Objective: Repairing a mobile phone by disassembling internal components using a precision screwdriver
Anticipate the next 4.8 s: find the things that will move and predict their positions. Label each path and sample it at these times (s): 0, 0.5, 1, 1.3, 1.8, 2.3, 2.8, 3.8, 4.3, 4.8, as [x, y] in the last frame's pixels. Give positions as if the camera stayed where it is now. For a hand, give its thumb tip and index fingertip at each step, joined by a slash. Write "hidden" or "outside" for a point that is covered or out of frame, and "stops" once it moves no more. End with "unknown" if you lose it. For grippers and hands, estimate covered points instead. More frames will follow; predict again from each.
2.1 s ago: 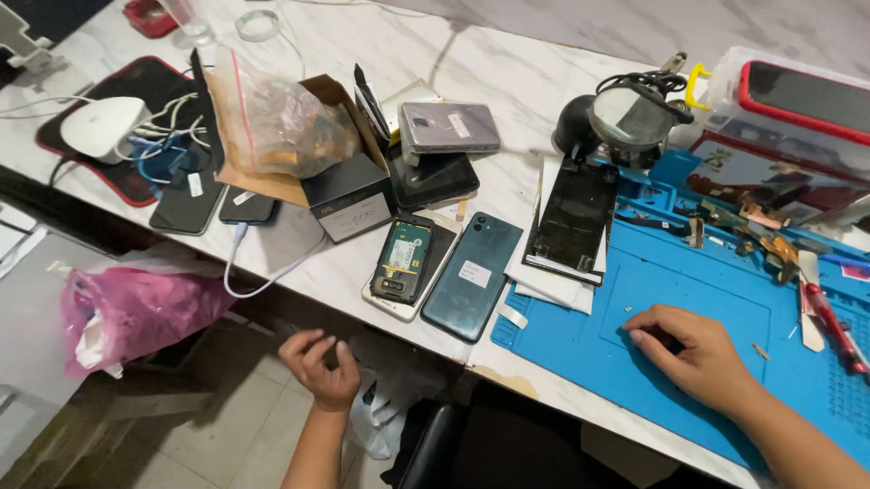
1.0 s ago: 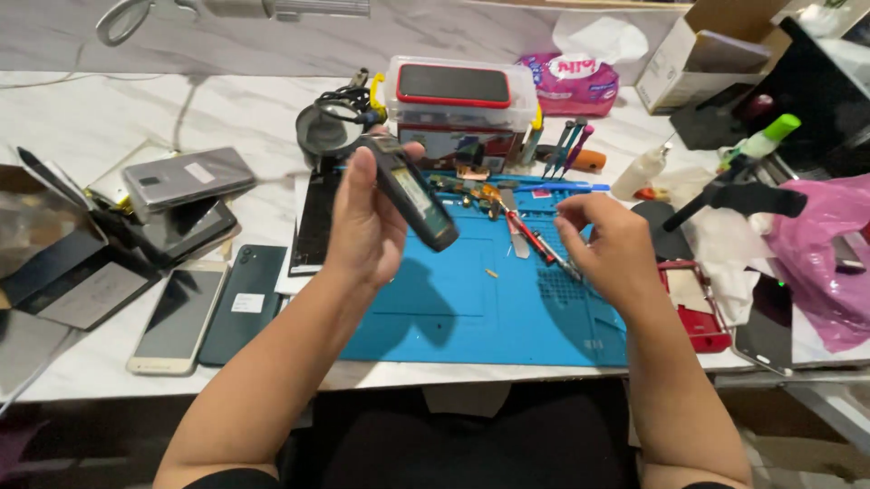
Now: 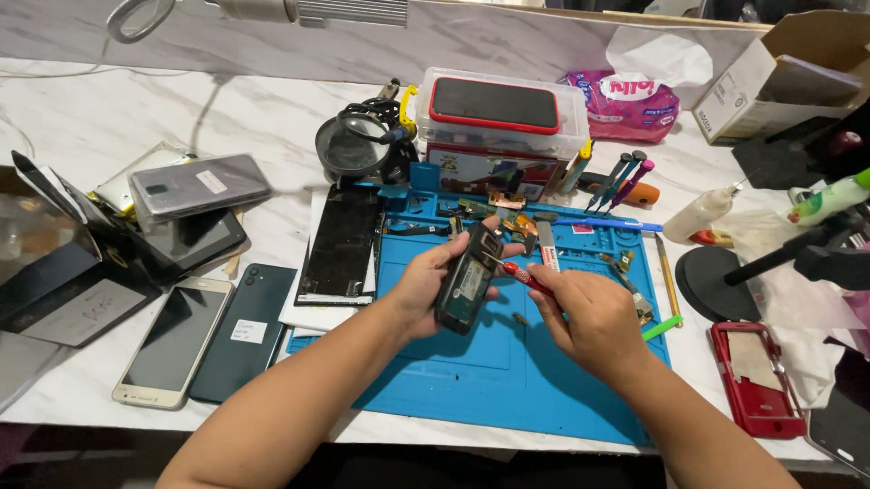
black keypad phone without back cover: [469, 278] [460, 265] [458, 264] [468, 268] [454, 260] [440, 250] [449, 258] [437, 258] [441, 259] [452, 261]
red screwdriver: [525, 277] [526, 285] [520, 282] [520, 282] [520, 282] [519, 272] [490, 301] [565, 259] stops
flat metal blade with red and white label: [548, 249] [548, 249] [550, 246] [574, 227] [525, 297] [485, 299] stops
gray screwdriver with ridged grip: [620, 274] [620, 274] [620, 274] [620, 274] [620, 274] [620, 274] [620, 274] [576, 282] [566, 282] [521, 295]
left hand: [467, 231]/[498, 218] [432, 215]/[481, 210] [427, 222]/[467, 210] [437, 224]/[479, 205] [423, 218]/[467, 200] [406, 209]/[448, 196] [421, 215]/[466, 198] [420, 213]/[451, 205] [422, 213]/[452, 207] [437, 213]/[470, 207]
right hand: [530, 293]/[527, 269] [532, 299]/[528, 286] [552, 280]/[563, 260] [573, 253]/[580, 230] [524, 332]/[531, 320] [535, 287]/[545, 285] [513, 322]/[499, 312] [586, 296]/[595, 290] [572, 301]/[572, 270] [536, 309]/[526, 282]

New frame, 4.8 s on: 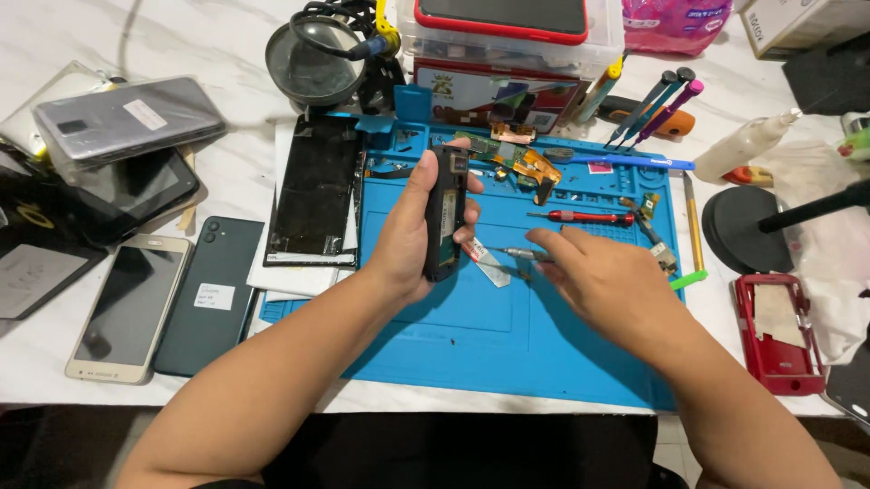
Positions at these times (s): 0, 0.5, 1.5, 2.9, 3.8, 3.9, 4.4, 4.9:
gray screwdriver with ridged grip: [527, 254] [495, 290] [499, 296] [522, 293] [536, 262] [550, 249] [551, 242] [551, 242]
pink screwdriver: [670, 110] [670, 110] [670, 110] [670, 110] [670, 110] [670, 110] [657, 117] [701, 83]
left hand: [426, 156]/[468, 145] [430, 159]/[473, 152] [440, 180]/[457, 163] [437, 174]/[458, 153] [401, 152]/[457, 137] [400, 152]/[452, 137] [418, 161]/[469, 149] [422, 163]/[473, 151]
right hand: [543, 268]/[533, 237] [520, 298]/[498, 279] [493, 304]/[505, 290] [503, 296]/[505, 281] [535, 273]/[532, 255] [548, 259]/[549, 243] [653, 153]/[660, 118] [643, 114]/[647, 117]

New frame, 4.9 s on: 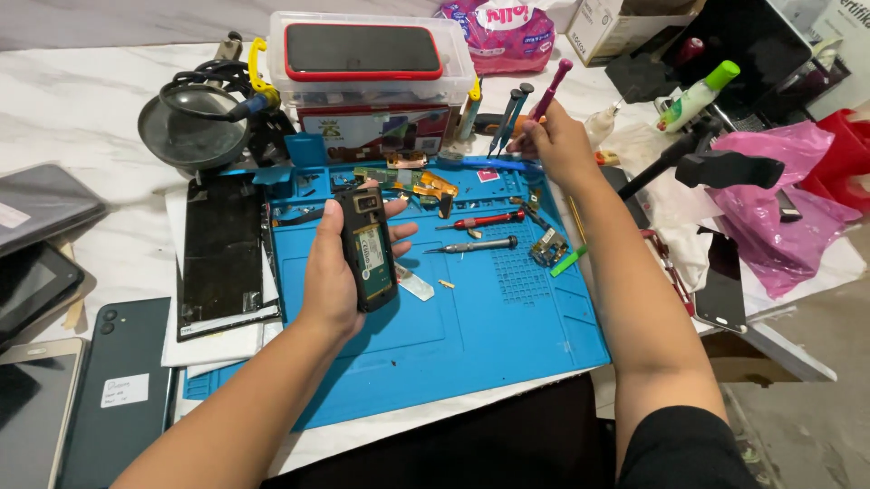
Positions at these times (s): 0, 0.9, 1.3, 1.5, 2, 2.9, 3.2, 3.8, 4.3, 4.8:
pink screwdriver: [549, 92] [566, 126] [447, 287] [414, 303] [400, 302] [396, 301] [424, 288] [542, 146] [519, 120] [509, 132]
left hand: [331, 202]/[377, 182] [326, 204]/[379, 187] [315, 200]/[375, 178] [316, 199]/[375, 174] [325, 203]/[366, 177] [323, 205]/[353, 187] [338, 205]/[367, 191] [336, 199]/[367, 190] [336, 203]/[366, 192] [337, 207]/[366, 197]
right hand: [514, 124]/[519, 125] [541, 145]/[544, 123] [459, 303]/[457, 283] [439, 316]/[431, 301] [428, 305]/[422, 296] [420, 301]/[415, 302] [431, 288]/[428, 287] [542, 152]/[539, 144] [518, 139]/[517, 123] [532, 97]/[522, 82]

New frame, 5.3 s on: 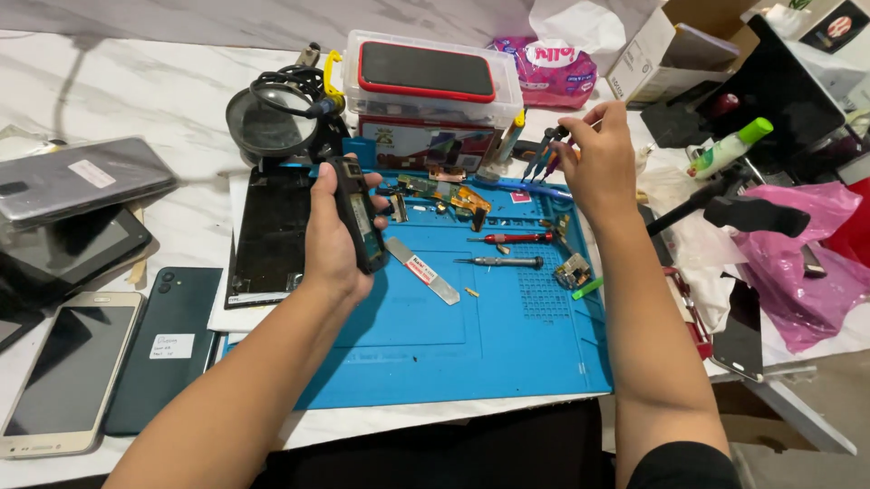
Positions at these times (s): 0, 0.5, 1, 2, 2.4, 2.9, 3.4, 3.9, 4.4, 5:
black keypad phone without back cover: [357, 215] [360, 218] [370, 221] [382, 231] [382, 226] stops
teal screwdriver: [548, 151] [567, 141] [605, 115] [519, 209] [444, 257] [425, 281] [421, 279] [412, 278] [592, 151] [562, 150]
left hand: [325, 168]/[353, 160] [333, 174]/[360, 166] [341, 175]/[371, 168] [358, 181]/[389, 171] [347, 179]/[387, 162] [346, 180]/[389, 158] [350, 182]/[387, 160] [351, 182]/[380, 167] stops
right hand: [559, 142]/[564, 122] [577, 125]/[582, 132] [610, 111]/[637, 126] [535, 221]/[520, 205] [470, 257]/[446, 250] [454, 283]/[437, 277] [452, 282]/[441, 280] [432, 278]/[444, 295] [590, 146]/[594, 154] [560, 147]/[557, 151]

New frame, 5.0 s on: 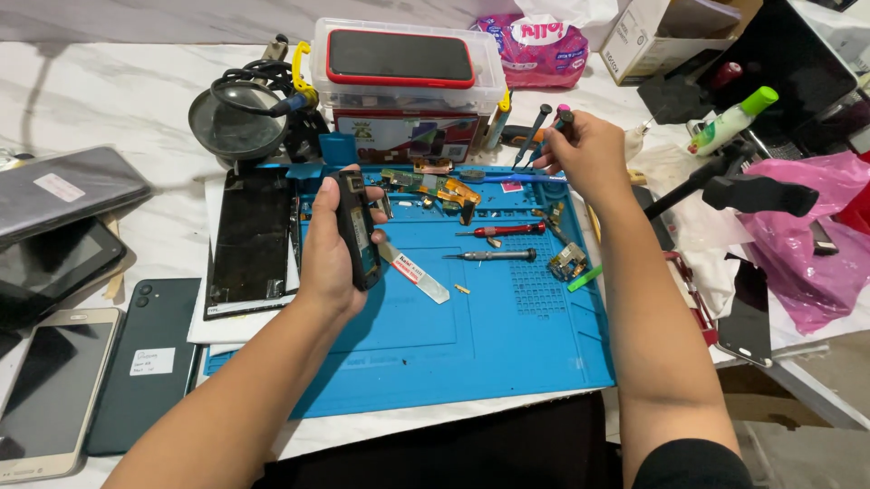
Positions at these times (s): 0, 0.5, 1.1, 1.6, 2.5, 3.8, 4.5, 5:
teal screwdriver: [548, 139] [528, 149] [540, 140] stops
smooth silver screwdriver with black cap: [531, 134] [531, 134] [531, 134] [527, 142] [519, 160] [409, 290] [396, 288] [402, 291]
left hand: [328, 182]/[357, 170] [329, 184]/[359, 171] [328, 183]/[358, 174] [332, 186]/[363, 173] [337, 188]/[368, 175] [312, 184]/[359, 153] [328, 186]/[360, 171] [349, 192]/[377, 185]
right hand: [548, 133]/[546, 137] [523, 145]/[528, 151] [542, 127]/[566, 73] [526, 123]/[543, 121] [561, 125]/[559, 118] [439, 288]/[422, 283] [421, 288]/[424, 283] [420, 285]/[434, 291]

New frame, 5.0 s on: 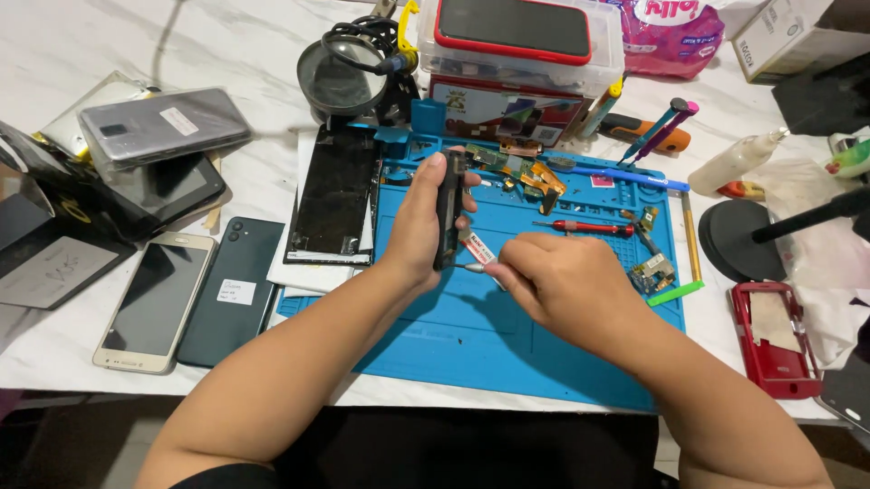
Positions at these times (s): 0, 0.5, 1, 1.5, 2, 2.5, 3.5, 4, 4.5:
black keypad phone without back cover: [449, 209] [452, 210] [452, 207] [445, 200] [445, 198] [448, 195] [435, 181] stops
smooth silver screwdriver with black cap: [478, 268] [504, 274] [504, 272] [526, 253] [510, 259] [504, 254] [494, 239] [501, 240] [505, 243]
left hand: [438, 159]/[464, 156] [439, 170]/[471, 169] [437, 171]/[470, 169] [415, 147]/[473, 141] [411, 145]/[472, 137] [420, 154]/[471, 127] [409, 144]/[447, 111] [407, 140]/[450, 112] [403, 136]/[453, 114]
right hand: [495, 265]/[507, 274] [494, 287]/[503, 259] [502, 285]/[495, 223] [534, 263]/[528, 253] [525, 268]/[529, 262] [512, 260]/[507, 251] [500, 246]/[504, 241] [497, 251]/[509, 209] [495, 263]/[507, 181]

